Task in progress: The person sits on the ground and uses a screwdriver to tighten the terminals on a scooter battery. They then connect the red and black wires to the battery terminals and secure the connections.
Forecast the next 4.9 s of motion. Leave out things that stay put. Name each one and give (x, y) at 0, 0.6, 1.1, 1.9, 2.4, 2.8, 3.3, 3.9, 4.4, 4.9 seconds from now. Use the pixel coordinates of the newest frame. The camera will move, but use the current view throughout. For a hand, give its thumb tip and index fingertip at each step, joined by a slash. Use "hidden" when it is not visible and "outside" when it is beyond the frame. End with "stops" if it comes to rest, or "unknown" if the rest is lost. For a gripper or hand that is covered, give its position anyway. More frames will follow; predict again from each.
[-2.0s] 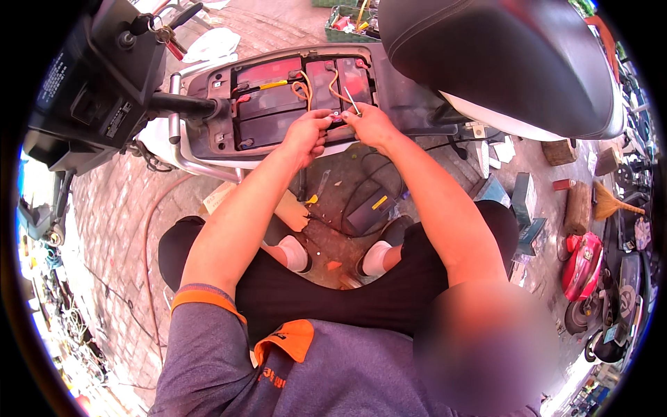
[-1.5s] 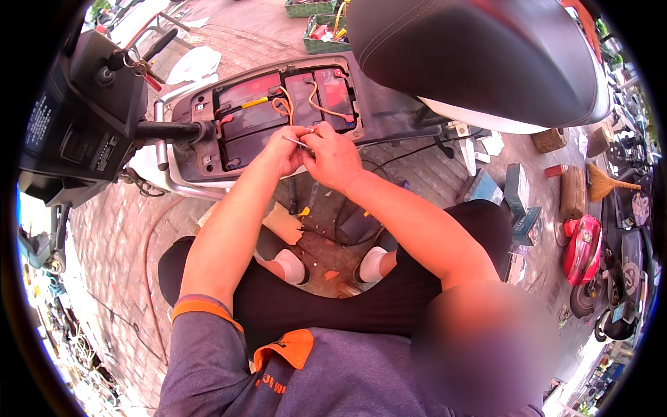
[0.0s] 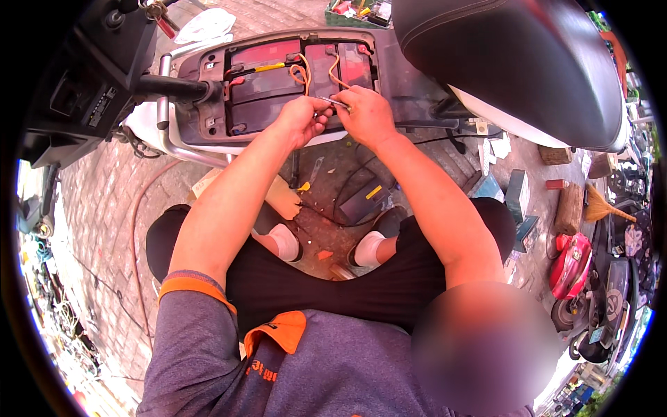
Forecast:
screwdriver with dark green handle: (345, 106) (323, 114) (330, 106) (336, 95) (352, 96) (355, 94) (343, 100) (344, 97) (344, 96) (341, 90)
left hand: (325, 104)/(330, 106) (324, 101)/(333, 103) (325, 99)/(333, 102) (328, 99)/(334, 102) (338, 101)/(343, 107) (340, 104)/(344, 108) (331, 105)/(337, 108) (326, 103)/(330, 105) (326, 101)/(327, 104) (329, 107)/(327, 97)
right hand: (337, 107)/(337, 100) (327, 115)/(326, 111) (329, 114)/(332, 103) (336, 101)/(341, 93) (344, 105)/(350, 101) (346, 107)/(348, 104) (339, 108)/(345, 103) (335, 104)/(339, 98) (337, 103)/(344, 100) (336, 99)/(346, 95)

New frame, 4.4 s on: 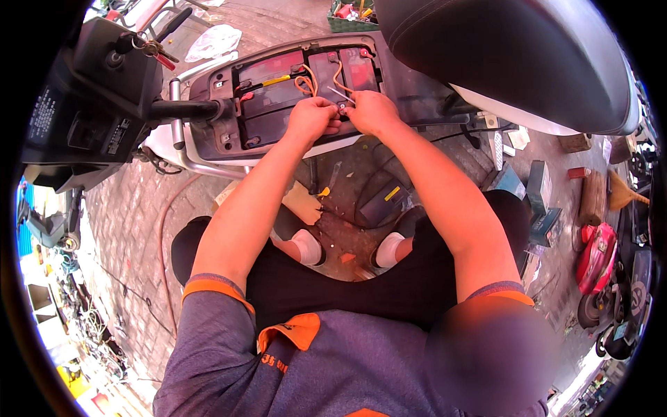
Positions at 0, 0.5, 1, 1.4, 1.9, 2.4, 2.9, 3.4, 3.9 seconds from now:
screwdriver with dark green handle: (352, 101) (349, 96) (365, 93) (380, 153) (382, 150) (369, 186) (362, 187) (358, 103) (352, 97)
short orange wire with red terminal cap: (343, 108) (343, 111) (353, 108) (357, 107) stops
left hand: (335, 108)/(337, 111) (339, 114)/(336, 104) (343, 108)/(342, 102) stops
right hand: (346, 109)/(353, 105) (344, 105)/(354, 100) (353, 94)/(356, 99) (368, 134)/(363, 143) (378, 158)/(368, 164) (371, 188)/(378, 184) (360, 194)/(361, 179) (373, 106)/(359, 94) (369, 96)/(355, 88)

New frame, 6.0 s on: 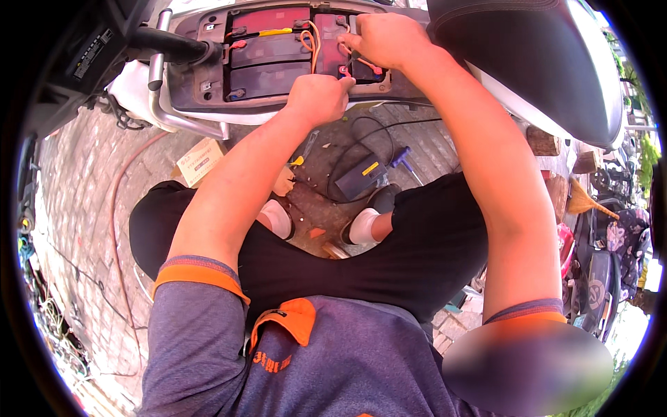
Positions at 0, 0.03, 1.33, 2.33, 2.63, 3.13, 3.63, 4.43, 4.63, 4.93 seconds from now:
screwdriver with dark green handle: (351, 50) (351, 50) (353, 52) hidden hidden (400, 116) (401, 127) (423, 144) (408, 131) (394, 130)
left hand: (341, 94)/(349, 83) (342, 94)/(348, 83) (342, 94)/(348, 86) (345, 99)/(342, 98) (345, 98)/(346, 94) (314, 204)/(312, 200) (303, 184)/(306, 175) (226, 225)/(219, 223) (226, 232)/(219, 224) (226, 237)/(214, 235)
right hand: (346, 40)/(356, 26) (348, 38)/(358, 26) (371, 58)/(352, 45) (375, 86)/(373, 82) (372, 80)/(376, 72) (406, 123)/(407, 111) (415, 134)/(410, 121) (431, 152)/(428, 137) (418, 138)/(415, 122) (405, 138)/(399, 120)

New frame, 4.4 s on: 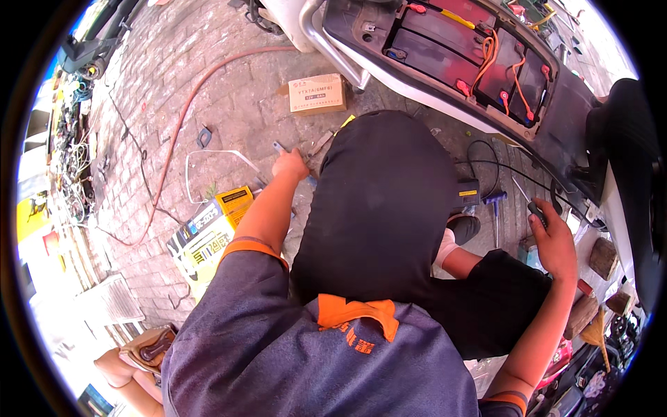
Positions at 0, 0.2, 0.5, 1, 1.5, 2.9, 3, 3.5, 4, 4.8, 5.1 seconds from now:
screwdriver with dark green handle: (532, 204) (528, 185) (520, 178) (523, 195) (514, 211) (506, 207) (504, 207) (500, 205) (501, 206) stops
metal battery hold-down bracket: (297, 162) (292, 160) (296, 164) (269, 149) (350, 56) (455, 24) (465, 33) (480, 43) (475, 46) stops
left hand: (302, 163)/(295, 157) (298, 168)/(295, 158) (295, 173)/(285, 165) (279, 154)/(271, 151) (357, 84)/(344, 53) (468, 31)/(430, 18) (477, 39)/(442, 26) (495, 48)/(466, 36) (492, 50)/(472, 38) (483, 49)/(469, 29) (477, 49)/(472, 27)
right hand: (534, 216)/(538, 201) (533, 197)/(536, 181) (526, 192)/(528, 172) (527, 212)/(532, 195) (516, 227)/(523, 215) (511, 223)/(514, 212) (508, 223)/(512, 213) (502, 221)/(507, 210) (505, 222)/(509, 207) stops

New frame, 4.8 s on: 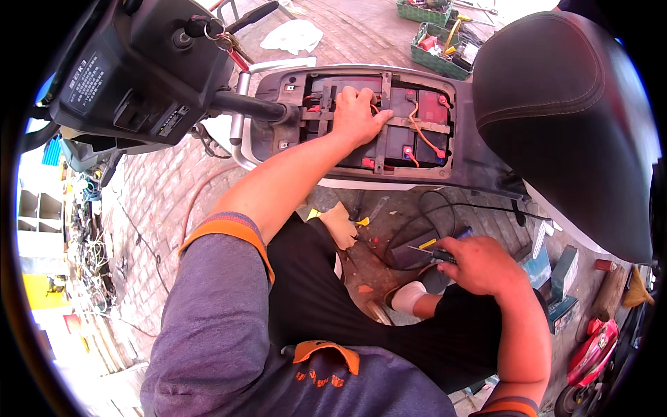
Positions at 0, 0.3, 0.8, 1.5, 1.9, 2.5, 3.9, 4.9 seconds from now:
screwdriver with dark green handle: (436, 253) (436, 253) (430, 252) (433, 253) (428, 248) hidden (391, 149) (382, 158)
left hand: (388, 115)/(372, 102) (384, 117)/(374, 98) (375, 139)/(385, 100) (377, 144)/(382, 96) (366, 127)/(368, 91) (358, 270)/(333, 259) (338, 162)/(344, 159) (337, 162)/(343, 163)
right hand: (443, 266)/(447, 250) (443, 265)/(448, 250) (437, 265)/(446, 253) (435, 266)/(443, 253) (433, 258)/(435, 245) (398, 233)/(396, 225) (388, 165)/(392, 161) (386, 164)/(394, 161)

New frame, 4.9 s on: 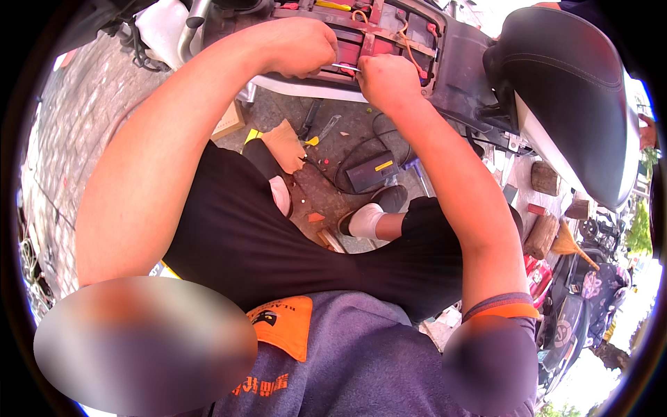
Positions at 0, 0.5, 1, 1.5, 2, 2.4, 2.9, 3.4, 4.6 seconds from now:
screwdriver with dark green handle: (356, 69) (354, 67) (390, 64) (395, 63) (389, 61) (385, 60) hidden hidden hidden
right hand: (361, 75)/(370, 74) (367, 74)/(367, 72) (396, 80)/(393, 65) (404, 82)/(401, 77) (403, 83)/(395, 76) (397, 79)/(393, 75) (386, 78)/(373, 65) (370, 60)/(370, 44) (375, 66)/(374, 48)

